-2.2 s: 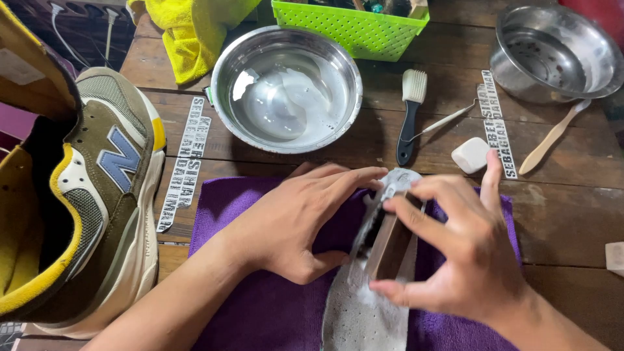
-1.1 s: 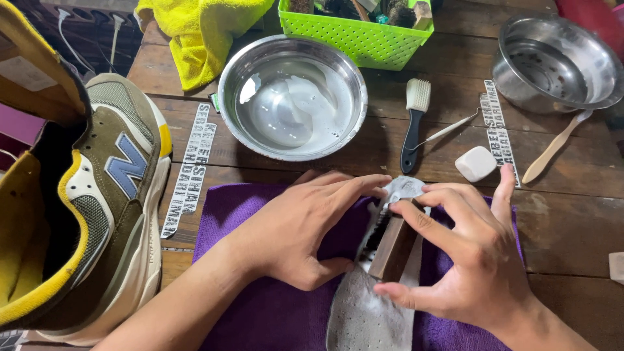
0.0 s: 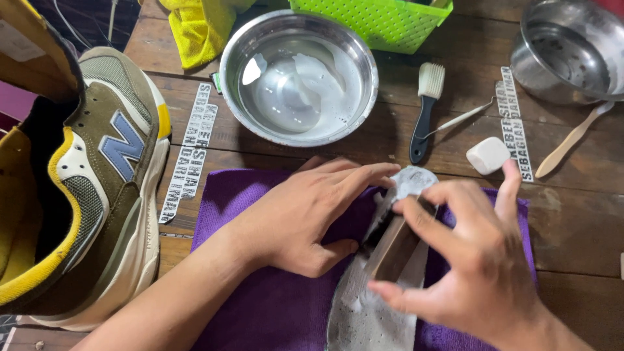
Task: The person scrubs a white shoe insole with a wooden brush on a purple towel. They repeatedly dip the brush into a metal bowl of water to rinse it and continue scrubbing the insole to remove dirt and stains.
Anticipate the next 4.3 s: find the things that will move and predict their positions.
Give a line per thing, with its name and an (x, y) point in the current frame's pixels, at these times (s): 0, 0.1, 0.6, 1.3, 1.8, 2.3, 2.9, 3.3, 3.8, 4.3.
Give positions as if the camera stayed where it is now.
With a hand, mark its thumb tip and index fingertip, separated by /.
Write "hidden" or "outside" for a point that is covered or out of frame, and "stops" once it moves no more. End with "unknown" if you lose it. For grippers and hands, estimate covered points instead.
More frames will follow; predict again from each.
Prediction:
wooden block scrubbing brush: (397, 243) (378, 275) (398, 233) (397, 251) (396, 247) (403, 261) (428, 225) (431, 217) (433, 224) (423, 257)
right hand: (368, 284)/(403, 211) (352, 326)/(378, 241) (371, 277)/(405, 203) (368, 293)/(401, 221) (377, 296)/(394, 216) (386, 310)/(402, 227) (413, 269)/(433, 204) (426, 269)/(431, 191) (420, 275)/(432, 198) (412, 310)/(415, 221)

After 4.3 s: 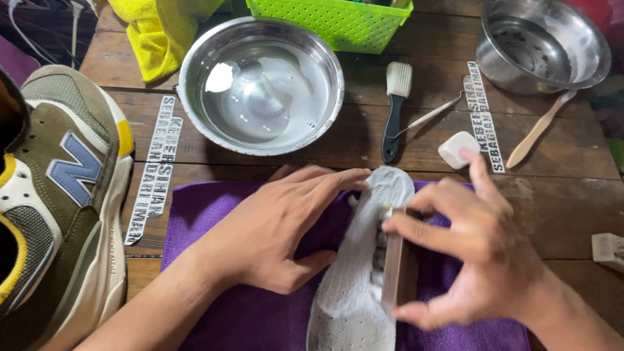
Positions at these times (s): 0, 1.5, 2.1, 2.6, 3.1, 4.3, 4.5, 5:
wooden block scrubbing brush: (399, 261) (399, 245) (452, 222) (403, 307) (396, 239) (367, 257) (354, 292) (348, 307)
right hand: (391, 316)/(389, 225) (388, 287)/(393, 210) (453, 282)/(444, 190) outside/(382, 269) (380, 286)/(392, 205) (350, 305)/(367, 222) (336, 342)/(347, 252) outside/(339, 267)

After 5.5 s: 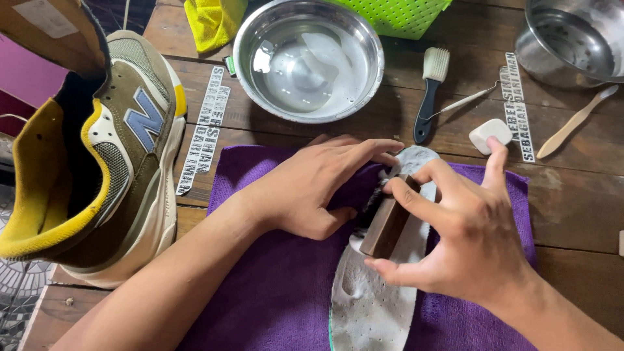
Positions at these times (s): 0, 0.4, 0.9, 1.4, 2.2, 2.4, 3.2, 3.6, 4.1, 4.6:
wooden block scrubbing brush: (387, 220) (382, 234) (386, 232) (398, 229) (392, 229) (376, 259) (369, 275) (398, 230) (377, 258) (392, 220)
left hand: (344, 214)/(402, 150) (341, 215)/(399, 149) (344, 216)/(401, 147) (345, 218)/(403, 146) (347, 215)/(405, 148) (353, 219)/(402, 150) (354, 218)/(403, 146) (353, 220)/(402, 149) (357, 219)/(402, 147) (358, 214)/(402, 151)
right hand: (368, 262)/(391, 188) (359, 273)/(384, 198) (363, 274)/(391, 199) (374, 269)/(405, 195) (373, 274)/(395, 197) (358, 306)/(376, 223) (377, 320)/(366, 240) (381, 276)/(400, 203) (359, 305)/(373, 223) (376, 268)/(395, 185)

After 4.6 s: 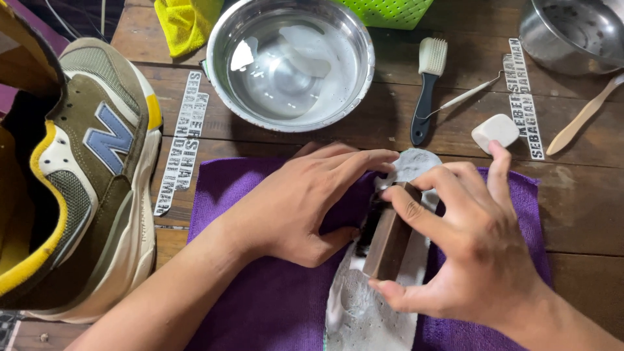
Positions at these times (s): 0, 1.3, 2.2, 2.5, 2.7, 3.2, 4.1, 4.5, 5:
wooden block scrubbing brush: (388, 235) (393, 230) (366, 291) (421, 223) (437, 207) (439, 207) (451, 217) (465, 193) (454, 198)
left hand: (350, 231)/(396, 161) (345, 235)/(393, 163) (344, 238)/(394, 164) (347, 236)/(395, 165) (346, 238)/(396, 169) (353, 246)/(397, 169) stops
right hand: (373, 286)/(390, 198) (371, 277)/(400, 200) (373, 346)/(364, 249) (413, 277)/(418, 186) (433, 259)/(437, 174) (437, 262)/(438, 173) (440, 247)/(447, 189) (441, 225)/(464, 161) (439, 244)/(450, 163)

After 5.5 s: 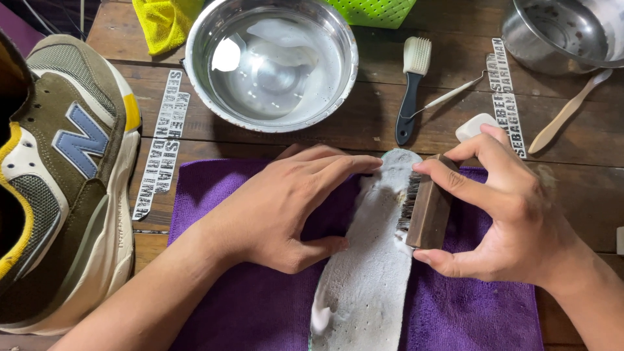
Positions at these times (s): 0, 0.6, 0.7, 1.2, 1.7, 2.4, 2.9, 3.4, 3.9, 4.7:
wooden block scrubbing brush: (427, 205) (420, 240) (406, 277) (409, 244) (397, 308) (390, 289) (386, 270) (401, 226) (372, 300) (402, 232)
right hand: (412, 251)/(422, 166) (406, 294)/(409, 205) (401, 328)/(392, 244) (397, 293)/(401, 210) outside/(380, 272) (384, 345)/(377, 253) (387, 321)/(363, 234) (390, 263)/(395, 192) outside/(355, 264) (387, 285)/(398, 209)

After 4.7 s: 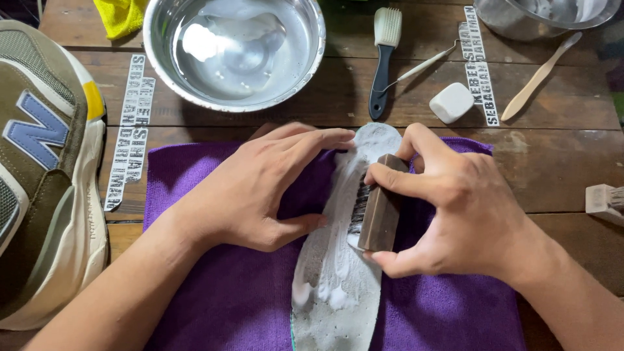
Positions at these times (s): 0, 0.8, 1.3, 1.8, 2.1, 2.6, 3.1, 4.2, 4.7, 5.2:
wooden block scrubbing brush: (378, 205) (366, 224) (412, 171) (407, 200) (401, 165) (425, 147) (418, 190) (461, 161) (456, 165) (457, 111)
right hand: (366, 257)/(373, 182) (354, 278)/(356, 198) (426, 217)/(402, 122) (428, 233)/(380, 162) (382, 206)/(398, 119) (400, 196)/(425, 108) (414, 238)/(391, 155) (476, 141)/(510, 177) (418, 211)/(460, 132) (422, 151)/(483, 87)

